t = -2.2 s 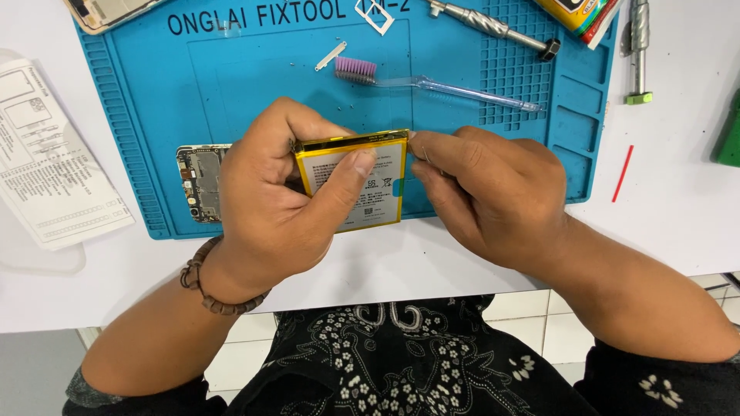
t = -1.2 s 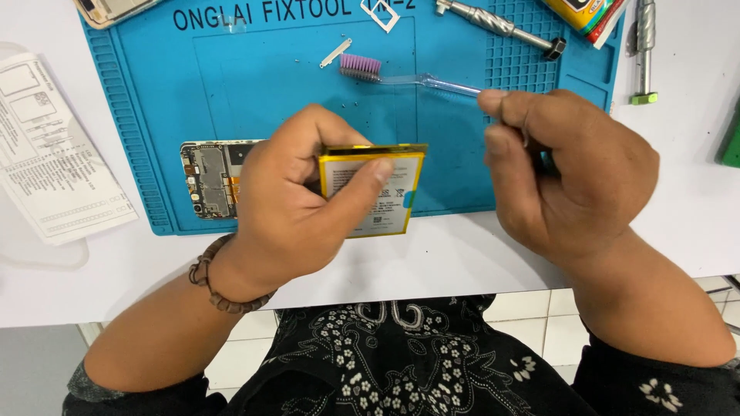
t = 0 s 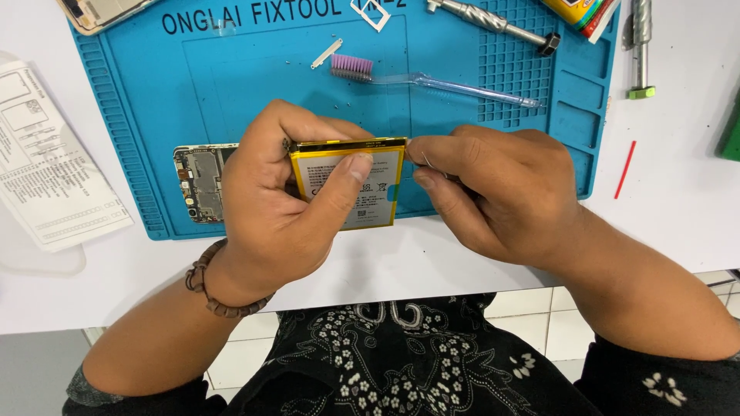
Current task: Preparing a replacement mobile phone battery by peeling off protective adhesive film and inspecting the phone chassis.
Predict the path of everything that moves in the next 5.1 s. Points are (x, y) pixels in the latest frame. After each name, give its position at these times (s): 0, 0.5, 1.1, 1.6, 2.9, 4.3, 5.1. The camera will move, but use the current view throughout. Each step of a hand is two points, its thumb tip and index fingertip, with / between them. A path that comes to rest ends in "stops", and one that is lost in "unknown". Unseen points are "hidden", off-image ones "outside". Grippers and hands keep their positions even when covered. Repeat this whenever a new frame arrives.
yellow-edged phone battery: (350, 185) (351, 186) (349, 184) (358, 186) (355, 184) (407, 138) (415, 132)
metal tweezers: (445, 173) (440, 175) hidden hidden hidden hidden (408, 232)
left hand: (357, 159)/(333, 149) (361, 161)/(340, 156) (357, 150)/(337, 152) (360, 146)/(350, 144) (391, 167)/(351, 159) (388, 183)/(365, 168) (368, 164)/(358, 167)
right hand: (429, 162)/(415, 156) (425, 161)/(413, 159) (420, 151)/(406, 137) (424, 162)/(417, 157) (436, 171)/(426, 164) (441, 162)/(421, 163) (427, 174)/(413, 167)

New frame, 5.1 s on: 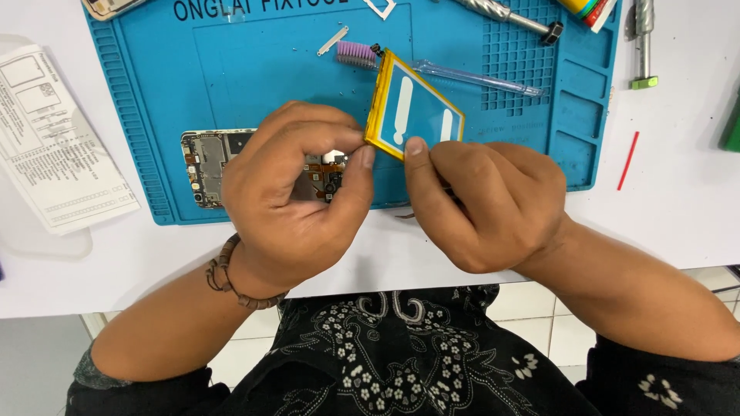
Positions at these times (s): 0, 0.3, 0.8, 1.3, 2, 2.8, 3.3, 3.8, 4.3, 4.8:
yellow-edged phone battery: (414, 112) (404, 118) (380, 142) (396, 157) (390, 140) (397, 132) (379, 114) (425, 153) (435, 161) (440, 159)
metal tweezers: (407, 213) (395, 217) (412, 219) (460, 188) (438, 197) (522, 123) (468, 143) (431, 118) stops
left hand: (369, 143)/(359, 144) (361, 145)/(357, 150) (345, 157)/(338, 160) (342, 140)/(341, 146) (358, 130)/(353, 126) (325, 105)/(312, 120) (301, 85)/(293, 99) (356, 132)/(352, 142) (353, 139)/(348, 146) (375, 145)/(368, 113)
right hand: (426, 156)/(412, 149) (414, 159)/(402, 153) (408, 162)/(399, 160) (411, 156)/(415, 151) (408, 153)/(418, 150) (484, 125)/(456, 108) (497, 103)/(459, 76) (412, 150)/(431, 157) (416, 153)/(434, 160) (428, 147)/(437, 146)

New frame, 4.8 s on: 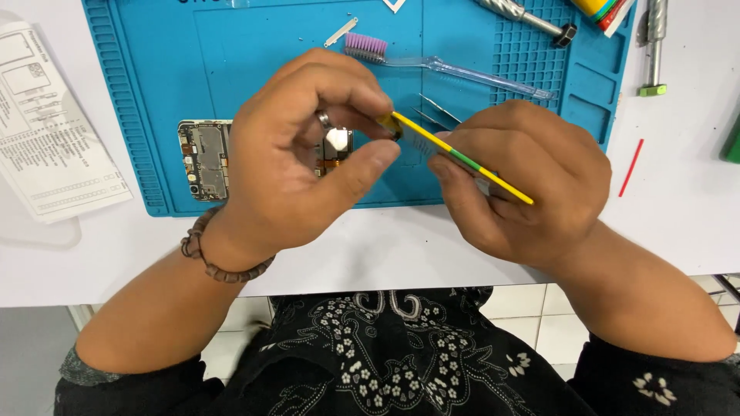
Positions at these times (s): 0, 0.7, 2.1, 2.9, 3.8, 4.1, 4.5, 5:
yellow-edged phone battery: (454, 159) (431, 166) (457, 163) (443, 170) (472, 159) (470, 156) (458, 160) (472, 166)
left hand: (389, 143)/(383, 109) (385, 127)/(374, 123) (402, 134)/(386, 126) (382, 129)/(380, 132) (389, 139)/(384, 125) (412, 134)/(385, 121) (398, 125)/(380, 137) (387, 144)/(378, 146)
right hand: (440, 146)/(451, 145) (431, 157)/(429, 143) (441, 147)/(455, 144) (429, 157)/(435, 145) (455, 150)/(473, 146) (448, 147)/(465, 144) (438, 148)/(452, 141) (448, 156)/(466, 154)

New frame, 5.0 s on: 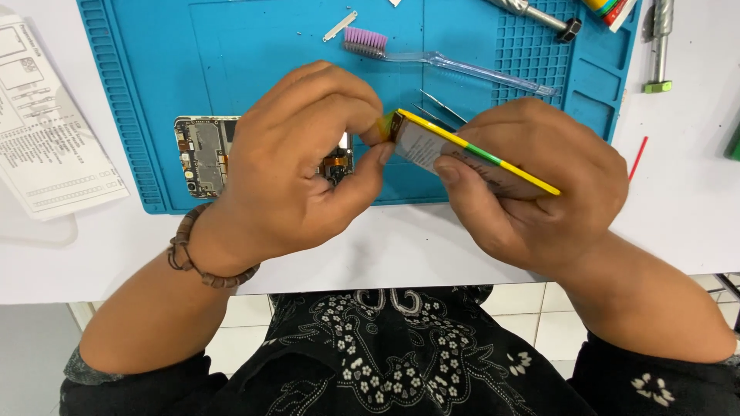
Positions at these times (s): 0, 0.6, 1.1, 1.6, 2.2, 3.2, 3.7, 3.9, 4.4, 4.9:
yellow-edged phone battery: (472, 161) (494, 131) (447, 116) (427, 169) (424, 173) (421, 185) stops
left hand: (384, 138)/(375, 141) (386, 146)/(387, 135) (373, 144)/(380, 109) (387, 158)/(384, 155) (395, 161)/(389, 156) (399, 166)/(400, 146) (399, 170)/(401, 151) (401, 171)/(404, 150) (400, 162)/(403, 147) (398, 158)/(402, 140)
right hand: (447, 151)/(465, 149) (484, 131)/(507, 109) (439, 144)/(460, 104) (442, 158)/(506, 73) (447, 131)/(453, 134) (444, 132)/(450, 140) (457, 138)/(453, 142) (457, 133)/(457, 140) (452, 130)/(454, 135) (442, 142)/(451, 117)

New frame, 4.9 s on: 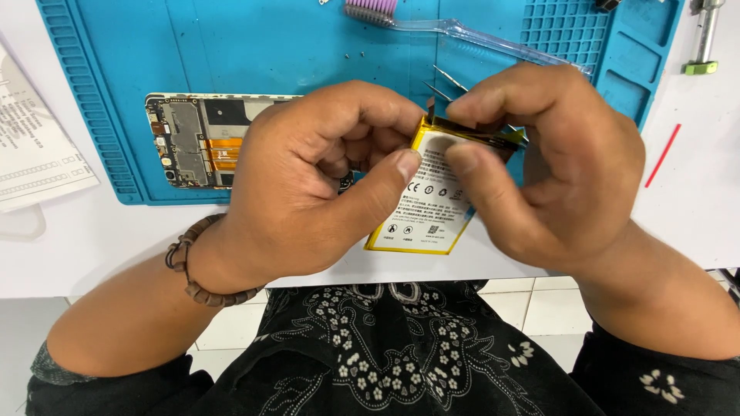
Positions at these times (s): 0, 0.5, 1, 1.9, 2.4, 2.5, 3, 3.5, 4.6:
yellow-edged phone battery: (437, 188) (437, 182) (435, 183) (431, 179) (418, 175) (417, 175) (422, 175) (426, 169) (405, 176)
left hand: (412, 158)/(418, 136) (425, 161)/(420, 154) (415, 157)/(408, 167) (417, 163)/(421, 150) (401, 139)/(399, 125) (400, 138)/(398, 124) (406, 144)/(404, 135) (404, 139)/(398, 126) (388, 125)/(387, 88)
right hand: (462, 136)/(475, 106) (465, 126)/(467, 133) (459, 138)/(463, 138) (465, 142)/(461, 145) (461, 126)/(467, 126) (457, 139)/(466, 127) (469, 127)/(470, 135) (477, 127)/(474, 137) (484, 142)/(472, 133)

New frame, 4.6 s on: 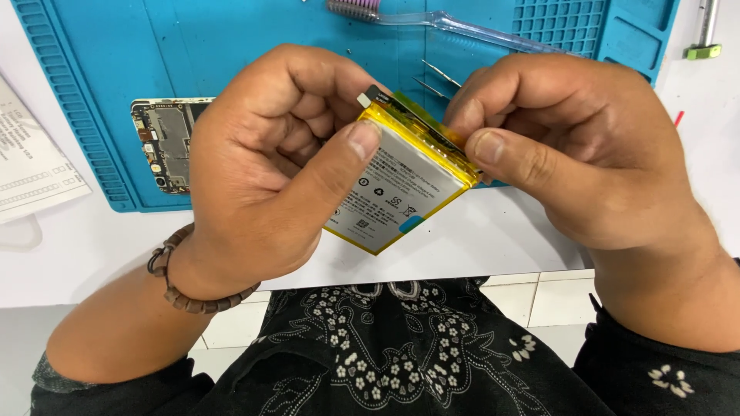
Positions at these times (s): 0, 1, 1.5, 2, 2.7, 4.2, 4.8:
yellow-edged phone battery: (391, 179) (402, 170) (416, 161) (426, 153) (430, 159) (427, 164) (428, 151)
left hand: (369, 128)/(368, 89) (370, 128)/(392, 84) (391, 152)/(376, 122) (408, 162)/(414, 109) (431, 176)/(424, 120) (434, 176)/(432, 127) (402, 154)/(414, 115)
right hand: (472, 141)/(461, 132) (482, 131)/(467, 141) (453, 139)/(466, 66) (475, 125)/(591, 125) (465, 108)/(570, 120) (464, 125)/(526, 126) (461, 124)/(566, 74)

